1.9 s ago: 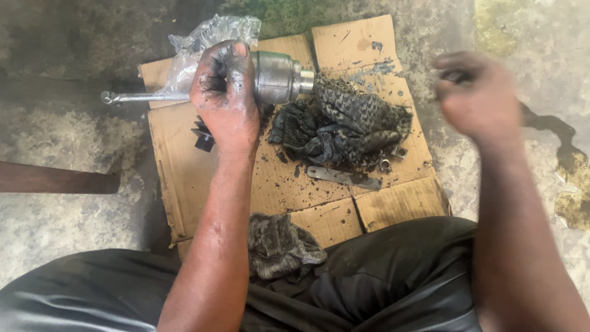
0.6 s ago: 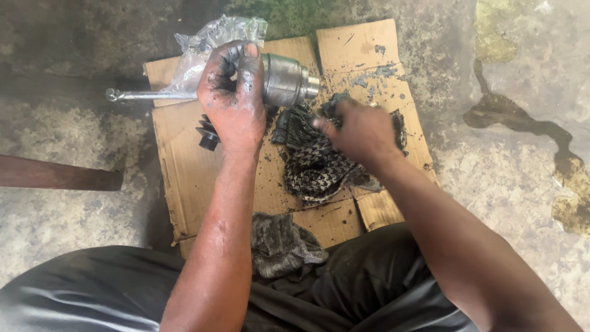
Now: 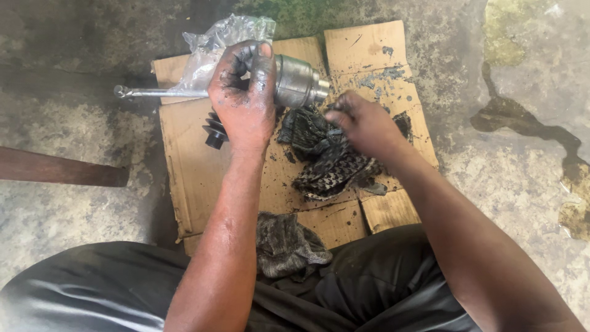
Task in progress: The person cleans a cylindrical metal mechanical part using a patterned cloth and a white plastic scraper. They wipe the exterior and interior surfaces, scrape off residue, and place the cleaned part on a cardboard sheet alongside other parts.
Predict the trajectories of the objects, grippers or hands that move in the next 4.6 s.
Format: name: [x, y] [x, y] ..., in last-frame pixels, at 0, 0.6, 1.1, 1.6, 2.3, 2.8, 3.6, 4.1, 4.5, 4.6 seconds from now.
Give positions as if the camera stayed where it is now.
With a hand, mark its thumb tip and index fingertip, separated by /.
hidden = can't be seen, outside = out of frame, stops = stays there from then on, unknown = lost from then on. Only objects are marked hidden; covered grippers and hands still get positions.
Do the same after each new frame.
cylindrical metal joint housing: [289, 81] [302, 110] [365, 175] [363, 168] [345, 145] [336, 135] [293, 95] [312, 90] [324, 103] [333, 103]
houndstooth patterned cloth: [341, 164] [348, 161] [355, 155] [344, 158] [356, 117] [361, 125] [349, 145] [377, 126] [351, 148] [353, 148]
left hand: [266, 51]/[262, 49] [303, 77]/[301, 63] [384, 160]/[379, 140] [372, 137]/[367, 137] [340, 103]/[347, 108] [328, 92]/[336, 94] [275, 57]/[276, 62] [293, 60]/[294, 69] [296, 67]/[291, 72] [310, 78]/[316, 80]
right hand: [334, 112]/[340, 115] [394, 92]/[412, 92] [411, 98]/[395, 111] [378, 85]/[367, 92] [363, 115]/[365, 76] [379, 123]/[376, 128] [363, 162]/[351, 159] [414, 96]/[415, 111] [358, 123]/[359, 97] [370, 107]/[369, 92]

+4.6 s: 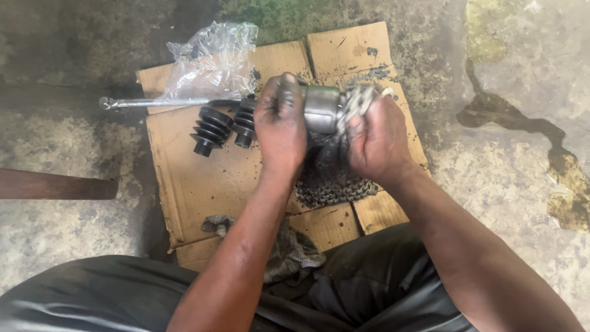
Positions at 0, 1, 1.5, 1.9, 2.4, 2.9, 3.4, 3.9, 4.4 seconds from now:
cylindrical metal joint housing: [318, 109] [332, 124] [331, 120] [306, 101] [355, 141] [336, 128] [334, 123] [303, 110] [306, 96]
houndstooth patterned cloth: [339, 152] [339, 171] [354, 172] [327, 144] [348, 191] [342, 168] [341, 164] [325, 145] [347, 141]
white plastic scraper: [388, 92] [409, 101] [417, 104] [386, 102] [386, 105] [386, 107] [386, 108] [389, 114] [388, 106]
left hand: [294, 84]/[300, 86] [331, 108]/[331, 100] [319, 101]/[316, 93] [289, 77]/[288, 81] [354, 145]/[358, 124] [323, 109]/[327, 96] [316, 104]/[317, 92] [271, 103]/[291, 105] [270, 92]/[282, 92]
right hand: [354, 111]/[353, 96] [354, 108]/[346, 115] [370, 114]/[375, 114] [331, 161]/[330, 132] [346, 181]/[337, 164] [326, 149]/[345, 136] [333, 153]/[359, 129] [332, 139]/[320, 117] [359, 112]/[352, 113]

